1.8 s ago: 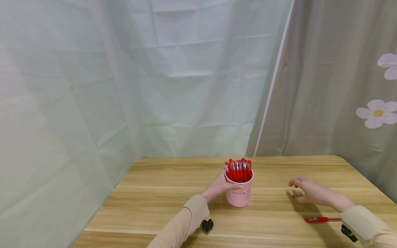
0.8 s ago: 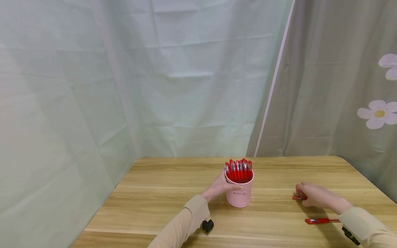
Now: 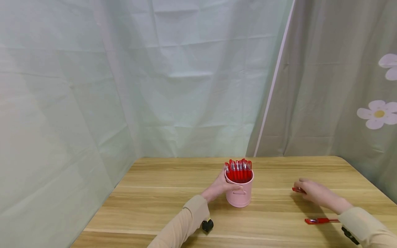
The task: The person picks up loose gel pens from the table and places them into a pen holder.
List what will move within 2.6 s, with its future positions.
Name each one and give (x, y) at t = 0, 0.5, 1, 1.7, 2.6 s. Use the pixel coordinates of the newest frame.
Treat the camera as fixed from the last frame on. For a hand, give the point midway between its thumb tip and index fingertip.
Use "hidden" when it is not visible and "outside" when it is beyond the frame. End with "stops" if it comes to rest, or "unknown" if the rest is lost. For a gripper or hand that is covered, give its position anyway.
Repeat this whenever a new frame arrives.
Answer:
red gel pen: (298, 190) (295, 184) (293, 178) (285, 173) (282, 170)
right hand: (293, 194) (289, 186) (284, 182) (273, 176) (270, 167)

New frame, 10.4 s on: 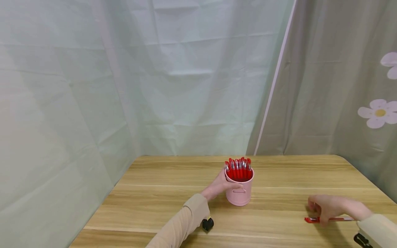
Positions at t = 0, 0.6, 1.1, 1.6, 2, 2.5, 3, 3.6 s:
red gel pen: (330, 219) (329, 219) (327, 217) (332, 214) (311, 198) (307, 192) (312, 199) (304, 193)
right hand: (314, 218) (315, 217) (313, 215) (309, 209) (303, 203) (296, 197) (289, 191) (283, 186)

